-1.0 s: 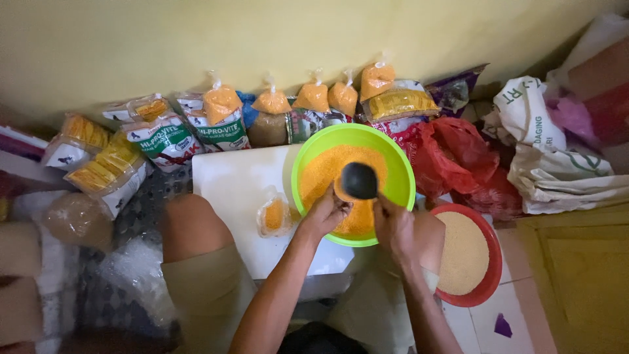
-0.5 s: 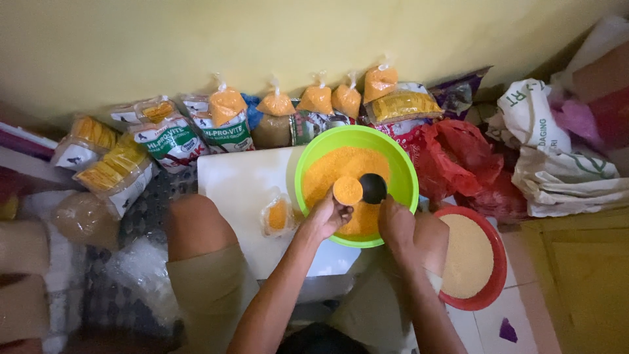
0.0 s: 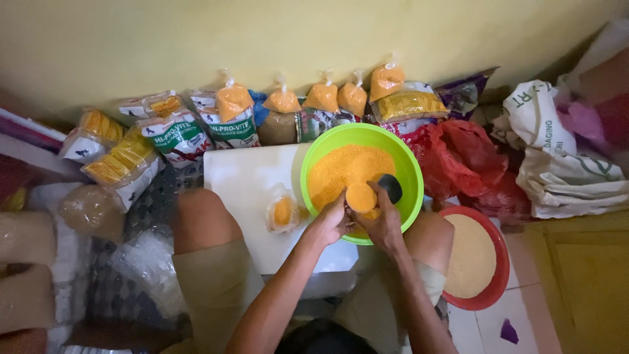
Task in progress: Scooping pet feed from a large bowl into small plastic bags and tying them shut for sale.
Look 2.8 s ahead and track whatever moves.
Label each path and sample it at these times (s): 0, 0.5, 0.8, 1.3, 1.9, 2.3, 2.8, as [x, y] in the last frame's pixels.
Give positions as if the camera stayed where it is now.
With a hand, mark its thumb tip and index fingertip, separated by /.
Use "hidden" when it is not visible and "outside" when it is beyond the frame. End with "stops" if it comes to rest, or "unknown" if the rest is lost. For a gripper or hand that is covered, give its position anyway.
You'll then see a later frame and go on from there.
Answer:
small clear measuring cup: [361, 199] [339, 210] [293, 225] [283, 224] [269, 211] [286, 201] [340, 212]
left hand: [346, 181]/[354, 201] [283, 209]/[270, 204] [272, 207]/[272, 204] [266, 213]/[270, 206] [261, 205]/[263, 198] [265, 209]/[266, 201] [270, 211]/[273, 205]
right hand: [349, 211]/[367, 178] [326, 224]/[349, 192] [282, 244]/[299, 207] [275, 241]/[288, 209] [252, 230]/[276, 198] [271, 208]/[282, 194] [326, 211]/[338, 197]

